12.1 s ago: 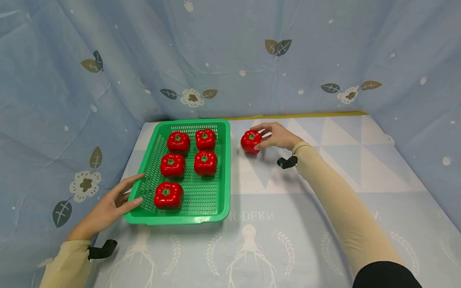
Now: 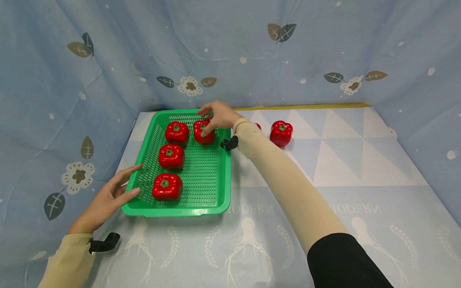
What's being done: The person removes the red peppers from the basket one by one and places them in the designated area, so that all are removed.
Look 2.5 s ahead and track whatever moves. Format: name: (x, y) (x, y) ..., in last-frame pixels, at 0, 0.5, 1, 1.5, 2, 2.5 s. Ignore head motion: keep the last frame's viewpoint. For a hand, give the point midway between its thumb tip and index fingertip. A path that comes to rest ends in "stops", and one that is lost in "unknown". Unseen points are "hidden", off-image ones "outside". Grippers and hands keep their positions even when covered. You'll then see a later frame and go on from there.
red bell pepper: (204, 132) (204, 133) (204, 133) (201, 132) (200, 122) (227, 104)
right hand: (197, 124) (197, 128) (197, 129) (195, 127) (195, 117) (219, 99)

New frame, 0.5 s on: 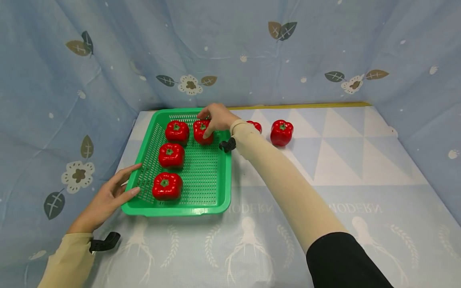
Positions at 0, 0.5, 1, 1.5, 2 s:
red bell pepper: (204, 132) (204, 132) (201, 131) (200, 121) (227, 103)
right hand: (197, 127) (198, 128) (195, 126) (195, 116) (219, 98)

